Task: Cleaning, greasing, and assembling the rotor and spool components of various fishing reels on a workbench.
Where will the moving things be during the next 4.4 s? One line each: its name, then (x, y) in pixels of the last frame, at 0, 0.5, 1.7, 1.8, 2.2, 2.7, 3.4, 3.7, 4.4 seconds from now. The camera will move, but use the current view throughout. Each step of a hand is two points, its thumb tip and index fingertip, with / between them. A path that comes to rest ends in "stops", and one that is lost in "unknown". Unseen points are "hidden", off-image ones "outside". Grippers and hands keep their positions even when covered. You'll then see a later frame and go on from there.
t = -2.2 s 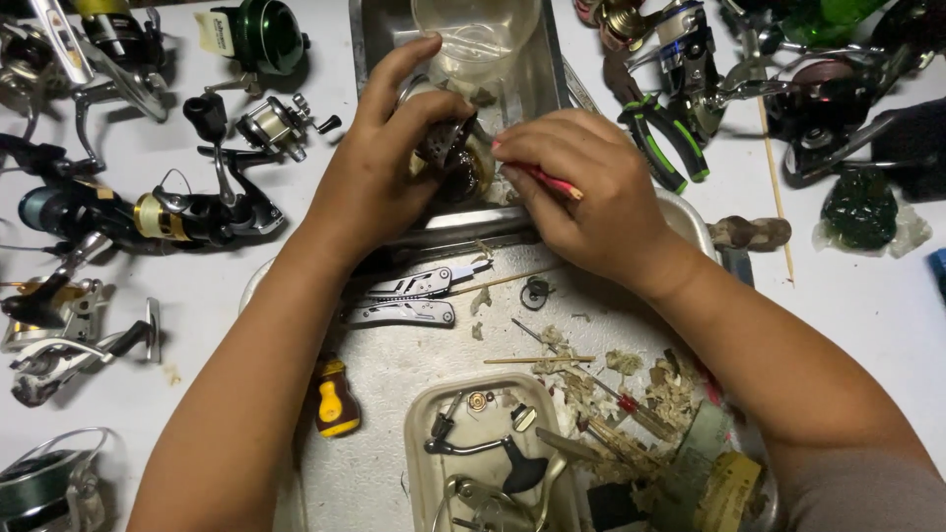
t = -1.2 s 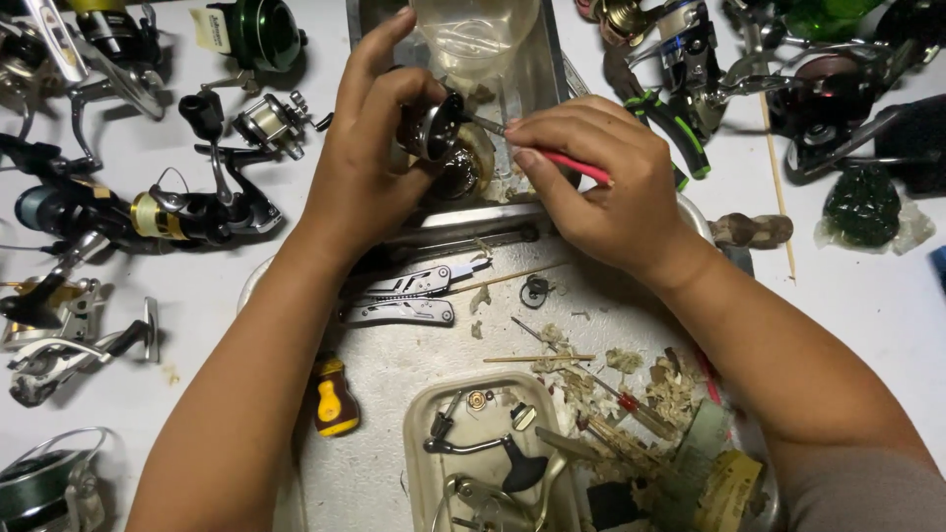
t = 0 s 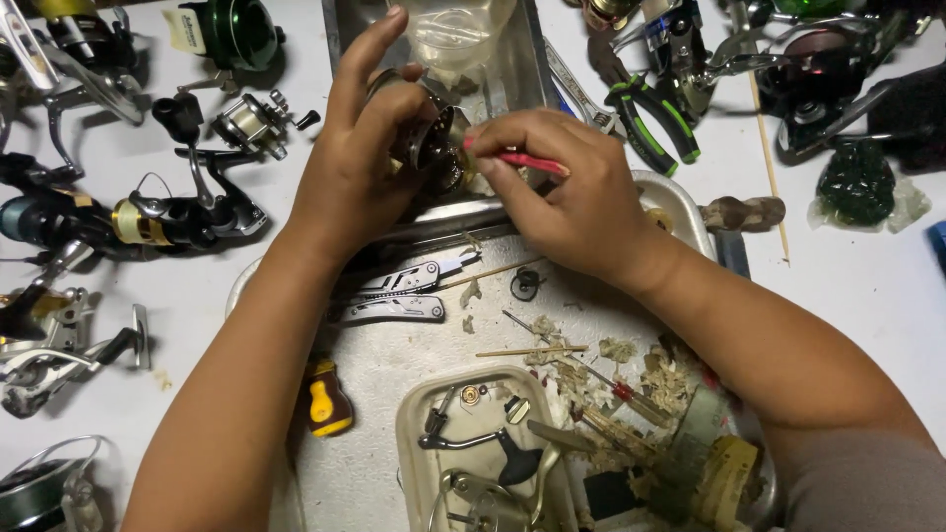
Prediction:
red-handled paintbrush: (513, 158) (506, 166) (512, 145) (515, 164) (541, 117) (520, 159) (520, 152) (503, 171) (512, 184)
left hand: (447, 141)/(426, 116) (444, 144)/(440, 96) (415, 139)/(430, 98) (424, 131)/(427, 100) (417, 162)/(422, 77) (416, 145)/(432, 91) (446, 135)/(440, 107) (448, 143)/(434, 104) (449, 161)/(437, 82)
right hand: (483, 163)/(475, 151) (471, 175)/(462, 163) (492, 148)/(483, 145) (482, 168)/(470, 157) (522, 116)/(512, 118) (481, 162)/(474, 152) (482, 160)/(474, 148) (474, 184)/(458, 174) (484, 176)/(470, 159)

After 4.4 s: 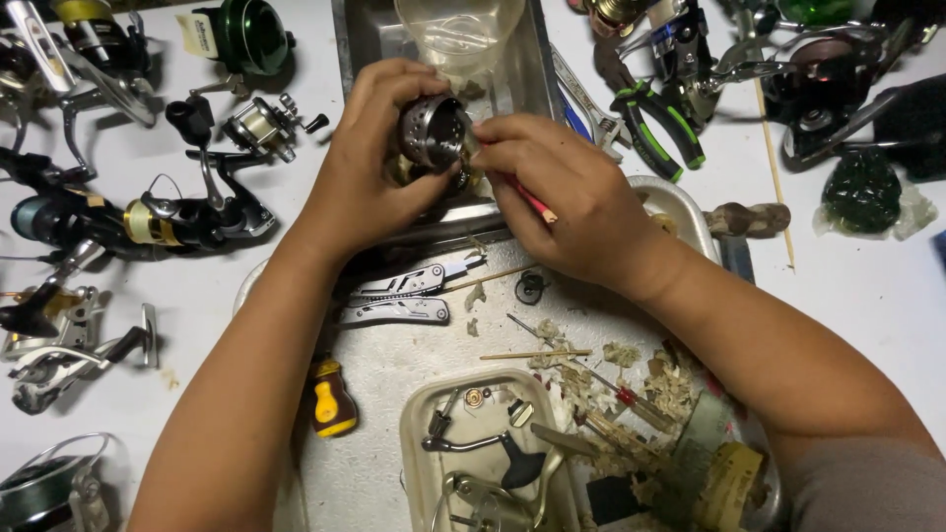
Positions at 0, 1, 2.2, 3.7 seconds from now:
perforated silver reel spool: (432, 130) (421, 127) (429, 141) (403, 115)
red-handled paintbrush: (517, 188) (527, 187) (507, 210) (614, 82)
left hand: (456, 165)/(445, 87) (418, 138)/(437, 102) (450, 143)/(437, 122) (413, 151)/(411, 76)
right hand: (490, 180)/(477, 164) (504, 179)/(487, 179) (474, 211)/(456, 196) (629, 81)/(583, 85)

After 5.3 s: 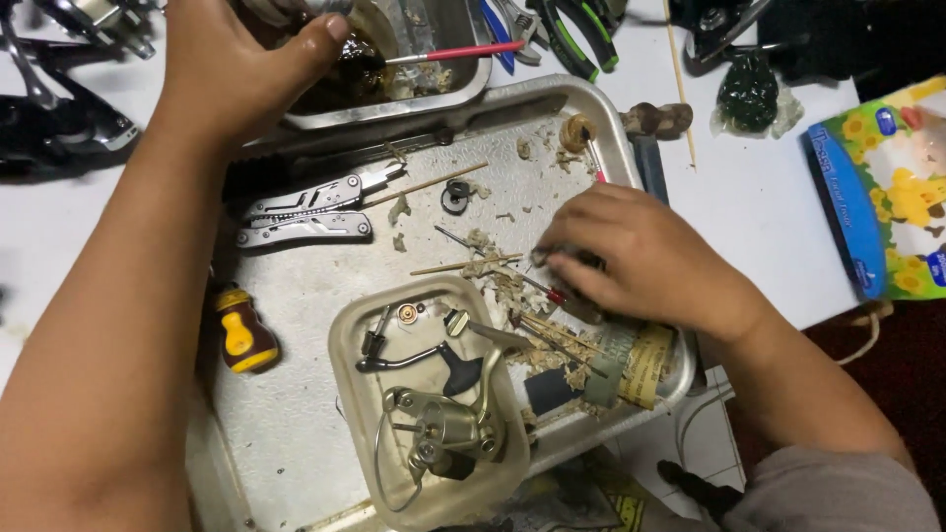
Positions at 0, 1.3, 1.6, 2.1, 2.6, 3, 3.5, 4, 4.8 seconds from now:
perforated silver reel spool: (303, 9) (363, 29) (369, 36) (350, 10) (378, 55) (376, 37) (375, 36) (369, 28) (362, 58)
crumpled tissue scrap: (544, 257) hidden hidden (385, 67) (400, 109) (413, 112) (399, 93) (410, 109) (393, 109)
left hand: (337, 13)/outside (410, 95)/outside (417, 80)/(396, 3) outside outside (402, 45)/outside outside outside outside
right hand: (548, 263)/(540, 253) (395, 75)/(397, 73) (407, 89)/(394, 86) (390, 85)/(374, 48) (384, 113)/(378, 99) (393, 91)/(387, 69) (393, 107)/(393, 56) (424, 72)/(406, 58) (404, 102)/(387, 77)

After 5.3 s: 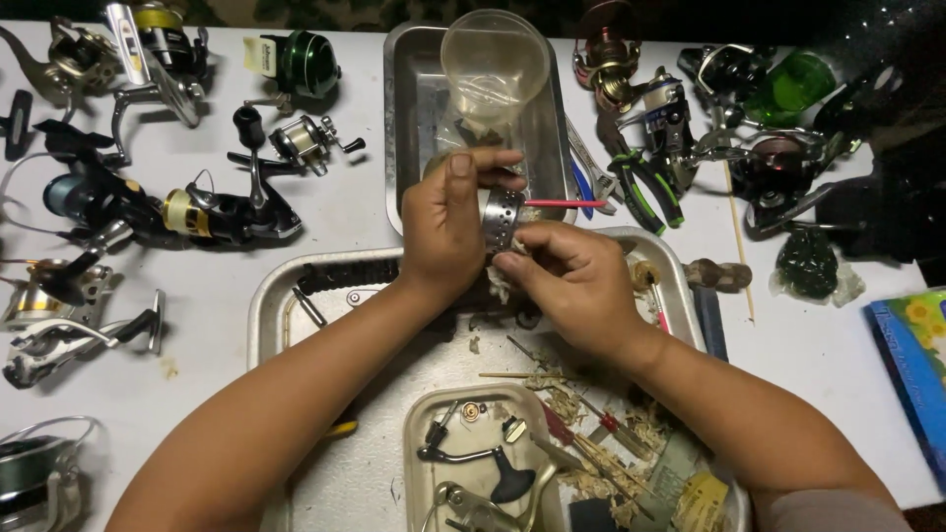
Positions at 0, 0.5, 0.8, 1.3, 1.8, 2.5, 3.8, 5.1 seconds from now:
perforated silver reel spool: (500, 219) (512, 218) (512, 210) (462, 194) (469, 212) (503, 216) (530, 207) (537, 220)
crumpled tissue scrap: (503, 275) (507, 273) (517, 260) (561, 184) (593, 181) (511, 181) (548, 168) (558, 177)
left hand: (459, 157)/(526, 160) (517, 231)/(543, 166) (498, 156)/(531, 140) (445, 128)/(515, 147) (465, 137)/(532, 175) (487, 164)/(516, 141) (562, 254)/(543, 142) (577, 270)/(547, 156)
right hand: (497, 257)/(501, 245) (512, 250)/(511, 246) (515, 251)/(507, 240) (579, 196)/(588, 182) (603, 192)/(604, 171) (522, 214)/(520, 201) (526, 230)/(549, 175) (522, 258)/(568, 193)

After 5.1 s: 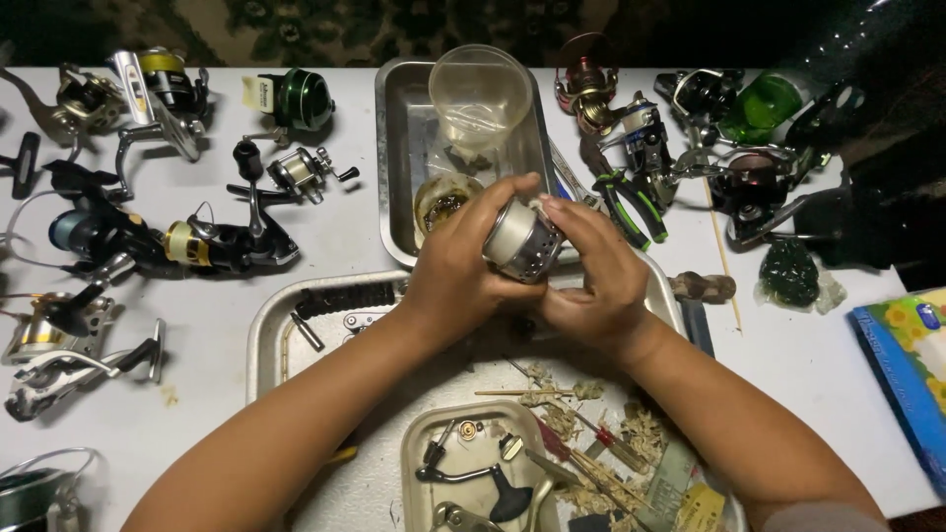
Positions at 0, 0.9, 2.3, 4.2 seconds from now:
perforated silver reel spool: (522, 241) (513, 227) (520, 235) (459, 201)
left hand: (563, 288)/(528, 181) (554, 261)/(530, 169) (570, 283)/(533, 167) (466, 174)/(471, 167)
right hand: (509, 278)/(550, 215) (541, 232)/(534, 202) (541, 286)/(544, 205) (568, 398)/(568, 382)

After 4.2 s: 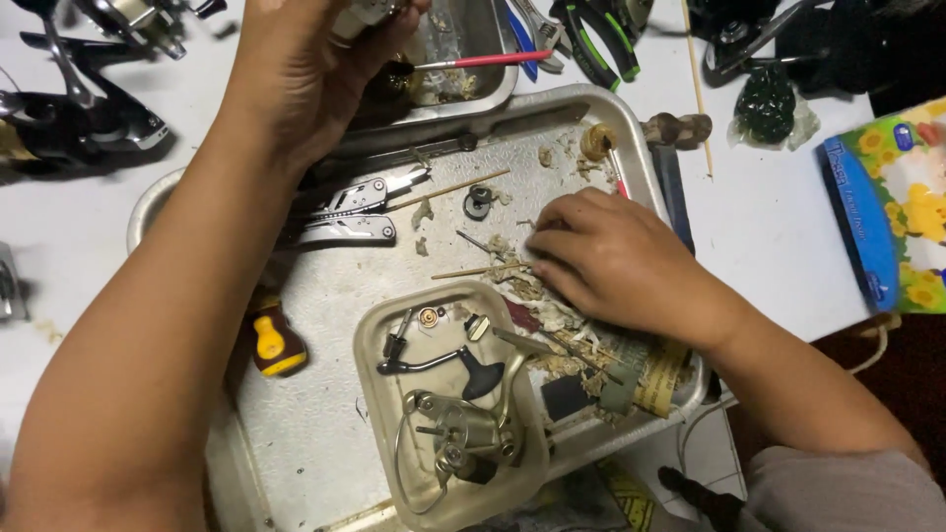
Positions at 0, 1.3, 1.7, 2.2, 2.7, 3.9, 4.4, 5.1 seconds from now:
perforated silver reel spool: (367, 15) (341, 65) (309, 87) (323, 65) (353, 88) (410, 144) stops
thin wooden stick: (480, 270) (546, 243) (538, 211) (538, 211) (538, 211) (538, 211) hidden hidden
wooden skewer pick: hidden hidden hidden (602, 314) (611, 146) (495, 49) (498, 56) (500, 70)
left hand: outside (355, 54)/(326, 8) (336, 40)/(294, 25) (332, 33)/outside (414, 118)/(368, 38) (458, 197)/(432, 103) stops
right hand: (535, 269)/(534, 253) (602, 254)/(599, 230) (597, 347)/(605, 342) (636, 334)/(613, 328) (592, 208)/(583, 203) (460, 88)/(453, 76) (464, 92)/(456, 87) (464, 97)/(457, 99)

